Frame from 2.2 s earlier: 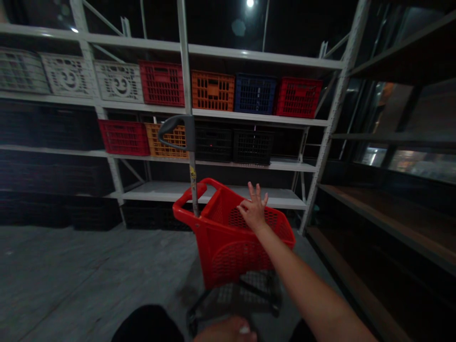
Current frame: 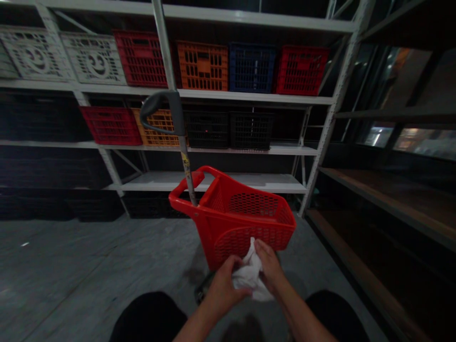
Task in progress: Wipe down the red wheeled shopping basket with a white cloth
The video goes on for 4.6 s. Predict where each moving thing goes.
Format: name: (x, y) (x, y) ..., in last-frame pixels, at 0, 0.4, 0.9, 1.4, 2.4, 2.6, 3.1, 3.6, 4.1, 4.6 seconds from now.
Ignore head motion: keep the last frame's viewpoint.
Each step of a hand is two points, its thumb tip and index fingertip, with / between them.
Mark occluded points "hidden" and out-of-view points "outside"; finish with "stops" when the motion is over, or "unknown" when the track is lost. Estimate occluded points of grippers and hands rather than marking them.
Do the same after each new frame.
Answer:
white cloth: (251, 274) (232, 262) (237, 273) (247, 221) (249, 216) (250, 215) (249, 215) (235, 215) (229, 208) (221, 213)
left hand: (248, 289)/(244, 267) (226, 261)/(227, 258) (235, 273)/(234, 265) (207, 226)/(205, 222) (193, 202)/(191, 206) (193, 202)/(191, 207) (193, 203)/(192, 207) (190, 203)/(189, 207) stops
right hand: (256, 242)/(252, 249) (241, 269)/(247, 274) (241, 261)/(237, 258) (251, 224)/(254, 226) (254, 215)/(255, 208) (256, 216)/(253, 214) (252, 219)/(247, 214) (240, 222)/(233, 217) (234, 211)/(232, 207) (223, 217)/(221, 215)

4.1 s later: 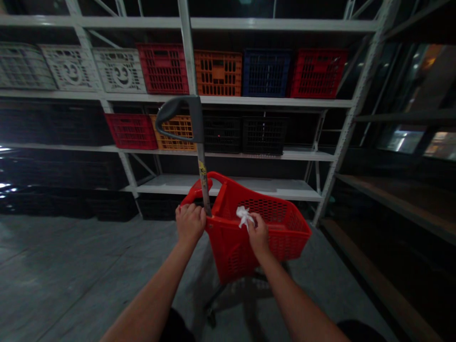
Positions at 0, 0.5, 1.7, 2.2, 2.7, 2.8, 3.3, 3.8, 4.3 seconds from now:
red wheeled shopping basket: (249, 232) (249, 232) (248, 228) (247, 228) (247, 229) (246, 228) (249, 230) (241, 234) (237, 236)
white cloth: (244, 216) (236, 221) (258, 223) (250, 226) (224, 218) (219, 218) (213, 220) (276, 233) (271, 235)
left hand: (205, 210)/(204, 214) (204, 210)/(203, 214) (206, 210)/(204, 215) (201, 212)/(199, 217) (198, 212)/(196, 218) (197, 213)/(195, 219) (202, 213)/(200, 219) (191, 213)/(189, 219) (185, 213)/(184, 218)
right hand: (250, 220)/(248, 215) (239, 225)/(236, 222) (261, 228)/(256, 226) (257, 230)/(252, 228) (229, 224)/(224, 219) (226, 225)/(220, 218) (215, 221)/(209, 220) (279, 236)/(273, 231) (277, 240)/(271, 235)

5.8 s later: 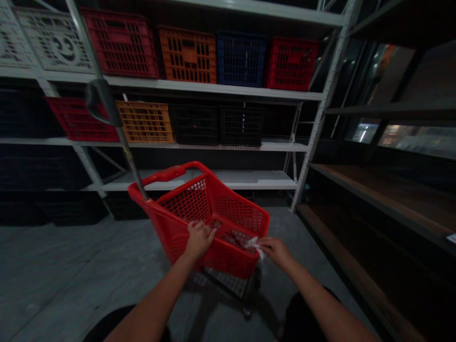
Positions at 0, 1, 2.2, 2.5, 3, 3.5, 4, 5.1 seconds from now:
red wheeled shopping basket: (207, 226) (213, 221) (212, 222) (212, 222) (217, 223) (214, 222) (216, 222) (216, 226)
white cloth: (255, 246) (251, 247) (265, 228) (249, 252) (262, 228) (246, 241) (251, 248) (246, 222)
left hand: (215, 229)/(214, 236) (218, 222)/(215, 229) (214, 229)/(211, 234) (208, 229)/(207, 234) (208, 224)/(209, 226) (235, 254)/(229, 258) (233, 254)/(227, 259) (227, 263)/(220, 267)
right hand: (260, 245)/(255, 244) (258, 251)/(252, 247) (268, 230)/(264, 229) (255, 252)/(251, 253) (268, 229)/(264, 229) (252, 246)/(245, 244) (258, 250)/(253, 248) (249, 223)/(250, 223)

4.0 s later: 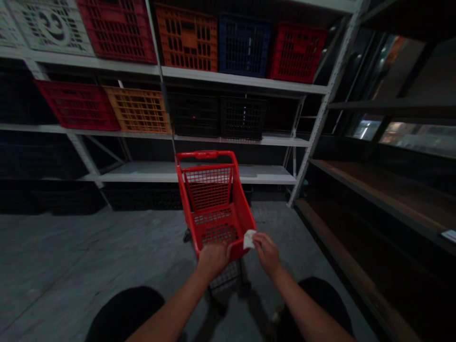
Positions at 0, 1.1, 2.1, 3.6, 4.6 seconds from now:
white cloth: (249, 239) (245, 215) (244, 235) (221, 234) (218, 235)
left hand: (231, 245)/(225, 249) (225, 253)/(219, 257) (219, 250)/(212, 256) (221, 253)/(215, 259) (212, 258)/(200, 262)
right hand: (257, 241)/(252, 239) (248, 215)/(249, 215) (247, 238)/(249, 238) (226, 232)/(221, 232) (223, 236)/(219, 234)

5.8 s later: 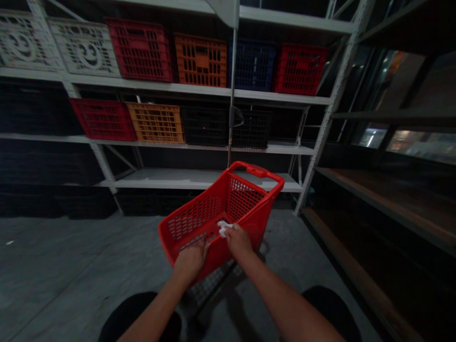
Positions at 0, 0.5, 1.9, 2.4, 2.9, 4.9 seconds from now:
red wheeled shopping basket: (221, 222) (217, 224) (211, 225) (211, 224) (210, 224) (207, 227)
white cloth: (224, 228) (230, 223) (251, 209) (268, 210) (279, 212) (259, 210)
left hand: (208, 245)/(203, 248) (208, 237)/(201, 243) (231, 214)/(227, 221) (241, 215)/(235, 220) (239, 217)/(234, 223) (243, 228)/(230, 225)
right hand: (228, 231)/(224, 229) (233, 225)/(230, 221) (253, 214)/(250, 208) (271, 216)/(267, 211) (280, 217)/(280, 211) (254, 212)/(250, 215)

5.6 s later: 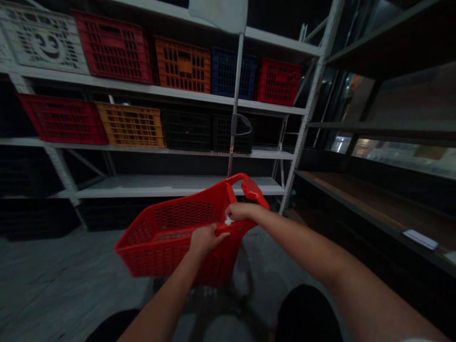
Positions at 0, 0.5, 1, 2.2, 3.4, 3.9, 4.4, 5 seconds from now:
red wheeled shopping basket: (191, 235) (193, 229) (197, 226) (196, 221) (189, 217) (192, 214) (197, 213) (204, 217)
white cloth: (229, 220) (256, 205) hidden (244, 194) (224, 200) (218, 207) (239, 192) (240, 210)
left hand: (227, 231)/(216, 229) (212, 236)/(204, 232) (228, 224)/(229, 224) (223, 227)/(217, 229) (226, 229)/(215, 232) (219, 230)/(208, 233) (214, 231)/(204, 235) (210, 231)/(203, 229)
right hand: (236, 217)/(232, 222) (262, 206)/(255, 207) unknown

